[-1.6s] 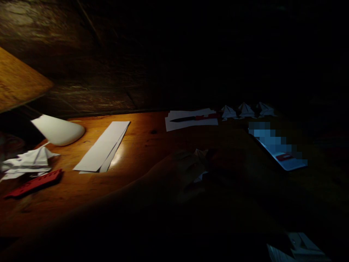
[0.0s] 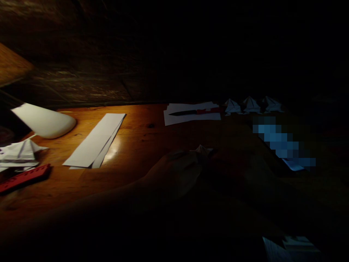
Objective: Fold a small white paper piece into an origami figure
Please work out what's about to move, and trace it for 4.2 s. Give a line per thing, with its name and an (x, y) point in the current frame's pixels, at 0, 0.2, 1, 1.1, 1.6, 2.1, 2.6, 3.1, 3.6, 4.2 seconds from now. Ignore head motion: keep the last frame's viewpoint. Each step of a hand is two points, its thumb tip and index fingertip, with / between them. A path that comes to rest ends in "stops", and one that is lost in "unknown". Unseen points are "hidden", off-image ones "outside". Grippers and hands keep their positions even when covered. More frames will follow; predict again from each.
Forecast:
left hand: (199, 171)/(198, 175) (200, 171)/(199, 173) (197, 171)/(199, 172) (197, 171)/(199, 171) (197, 172)/(199, 172) (198, 171)/(201, 169) (198, 172)/(201, 169) (198, 169)/(201, 170) (197, 170)/(201, 170) (198, 170)/(203, 167)
right hand: (213, 172)/(206, 168) (213, 171)/(205, 166) (211, 173)/(202, 164) (210, 173)/(202, 164) (211, 172)/(211, 168) (210, 169)/(202, 160) (211, 174)/(204, 164) (211, 177)/(201, 162) (214, 169)/(206, 167) (212, 169)/(202, 165)

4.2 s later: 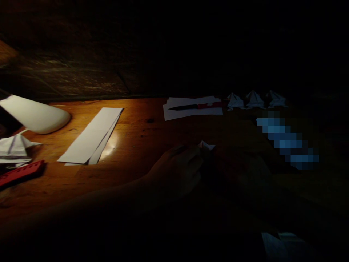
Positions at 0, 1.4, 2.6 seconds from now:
small white folded paper piece: (206, 149) (199, 152) (196, 148)
left hand: (200, 166)/(204, 163) (202, 163)/(199, 165) (197, 160)/(193, 147)
right hand: (214, 165)/(204, 161) (210, 161)/(207, 160) (210, 158)/(210, 152)

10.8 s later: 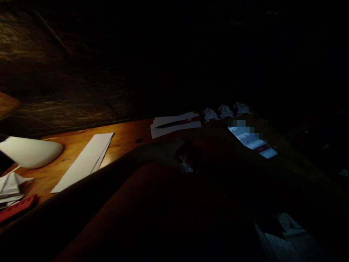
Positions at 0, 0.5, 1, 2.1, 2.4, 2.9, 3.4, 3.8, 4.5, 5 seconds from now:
small white folded paper piece: (188, 163) (186, 163) (184, 162) (188, 161) (188, 161) (187, 161) (189, 164) (190, 166) (185, 165) (181, 159)
left hand: (182, 170)/(184, 154) (181, 170)/(186, 153) (181, 170)/(183, 153) (181, 176)/(192, 174) (183, 174)/(192, 175) (183, 178)/(193, 175) (182, 180)/(193, 176) (177, 178)/(190, 175) (179, 178)/(190, 167) (179, 161)/(181, 160)
right hand: (195, 169)/(188, 155) (193, 164)/(190, 158) (193, 167)/(191, 159) (195, 170)/(188, 166) (196, 169)/(192, 162) (197, 170)/(193, 167) (192, 172)/(183, 158) (194, 167)/(185, 160) (194, 170)/(190, 165) (185, 168)/(182, 153)

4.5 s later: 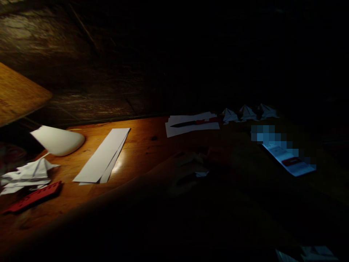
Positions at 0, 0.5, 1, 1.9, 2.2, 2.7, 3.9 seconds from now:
small white folded paper piece: (201, 168) (200, 162) (200, 166) (201, 167) (204, 157) (203, 159) (200, 156)
left hand: (194, 181)/(208, 172) (198, 165)/(201, 163) (199, 162)/(201, 161) (201, 159)/(199, 165) (202, 162)/(201, 159) (202, 161)/(198, 157) (200, 157)/(198, 155)
right hand: (211, 174)/(206, 168) (204, 172)/(201, 156) (203, 161)/(206, 162) (204, 157)/(208, 163) (208, 154)/(209, 157) (208, 154)/(207, 156) (206, 155)/(208, 142)

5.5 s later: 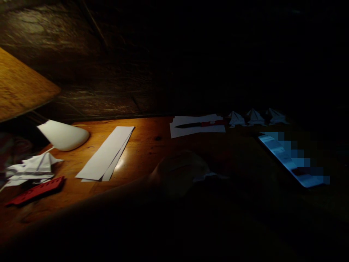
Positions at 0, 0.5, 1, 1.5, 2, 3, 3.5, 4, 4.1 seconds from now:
small white folded paper piece: (210, 175) (207, 184) (203, 191) (205, 179) (203, 178) (200, 179) stops
left hand: (201, 180)/(212, 180) (196, 186)/(203, 183) (199, 191)/(210, 193) (187, 190)/(206, 185) (195, 201)/(207, 195) (191, 200)/(207, 198) (197, 204)/(203, 191) stops
right hand: (215, 179)/(211, 167) (213, 180)/(210, 182) (213, 182)/(212, 185) (217, 181)/(220, 182) (221, 194)/(210, 189) (215, 193)/(203, 187) (211, 191)/(203, 185) (215, 193)/(210, 188) (214, 193)/(210, 188)

